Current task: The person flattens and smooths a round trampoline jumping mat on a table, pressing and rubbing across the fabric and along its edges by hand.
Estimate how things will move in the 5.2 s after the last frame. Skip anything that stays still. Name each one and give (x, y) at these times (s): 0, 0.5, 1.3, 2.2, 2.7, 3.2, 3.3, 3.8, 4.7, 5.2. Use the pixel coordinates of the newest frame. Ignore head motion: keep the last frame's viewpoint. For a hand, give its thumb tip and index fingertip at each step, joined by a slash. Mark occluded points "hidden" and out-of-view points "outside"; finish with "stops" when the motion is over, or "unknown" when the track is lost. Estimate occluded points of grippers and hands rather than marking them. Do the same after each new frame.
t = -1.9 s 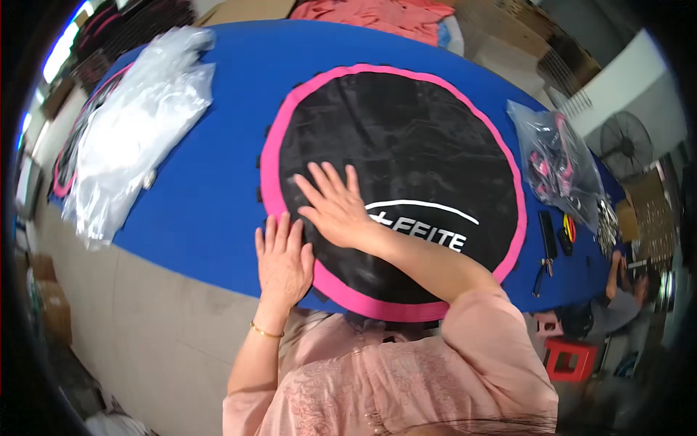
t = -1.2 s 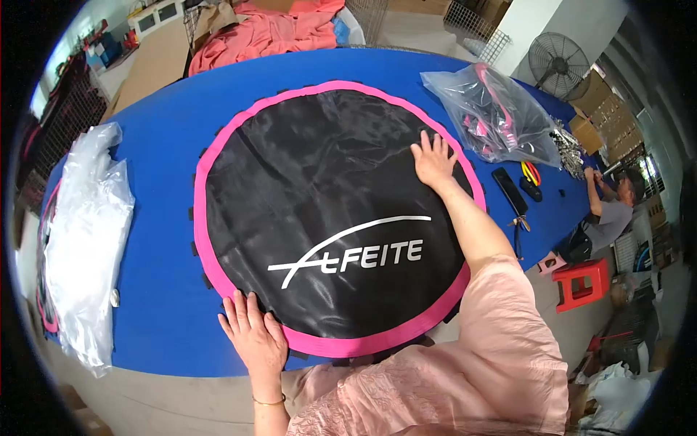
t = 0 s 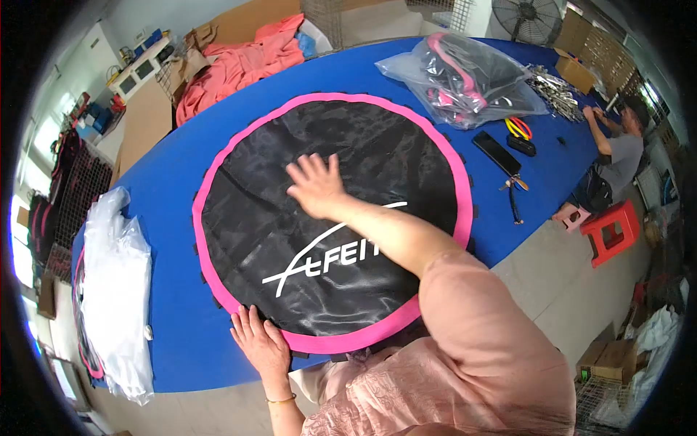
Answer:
round black trampoline mat with pink rim: (330, 207) (323, 209) (310, 215) (289, 223) (304, 218) (319, 211) (320, 211) (329, 211) (312, 210) (315, 212)
right hand: (294, 188)/(295, 163) (383, 159)/(388, 135) (262, 216)/(254, 190) (210, 255)/(200, 231) (260, 231)/(251, 204) (366, 173)/(370, 148) (386, 165)/(393, 141) (318, 207)/(314, 179) (278, 168)/(282, 144) (228, 275)/(218, 246)

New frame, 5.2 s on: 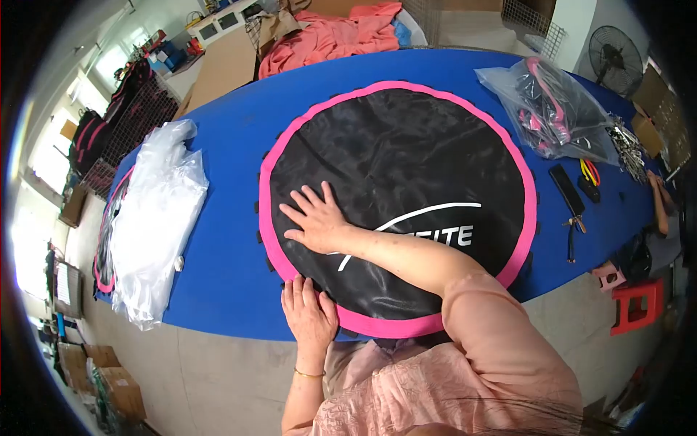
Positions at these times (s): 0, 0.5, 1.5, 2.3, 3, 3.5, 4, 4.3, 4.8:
round black trampoline mat with pink rim: (396, 193) (399, 197) (403, 192) (410, 189) stops
left hand: (323, 295)/(308, 279) (328, 280)/(322, 256) (300, 238)/(293, 219) (292, 184)/(297, 165) (321, 182)/(327, 162) (384, 221)/(394, 195) (304, 262)/(312, 230) (341, 235)/(348, 206) (297, 261)/(304, 230)
right hand: (289, 230)/(286, 199) (304, 223)/(307, 201) (421, 195)/(417, 175) stops

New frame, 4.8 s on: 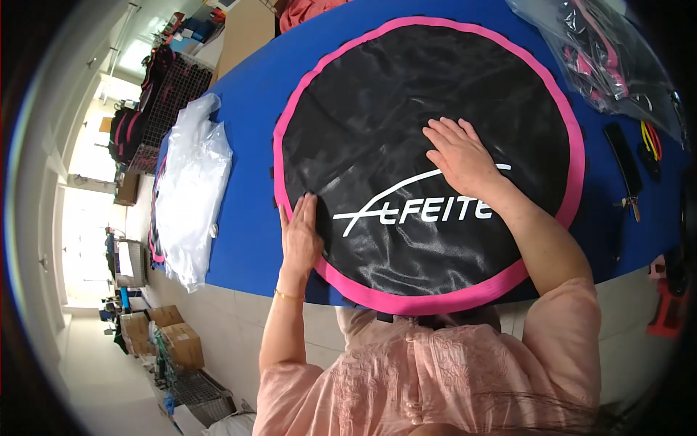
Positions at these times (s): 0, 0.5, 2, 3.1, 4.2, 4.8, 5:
round black trampoline mat with pink rim: (427, 147) (430, 147) (443, 146) (427, 147) stops
left hand: (307, 226)/(311, 195) (352, 202)/(361, 171) (377, 169)/(390, 140) (302, 224)/(304, 199) (302, 205)/(304, 173) (304, 205)/(310, 174) (298, 190)/(302, 161)
right hand: (432, 153)/(429, 130) (462, 119)/(466, 101) (467, 114)/(473, 99) unknown

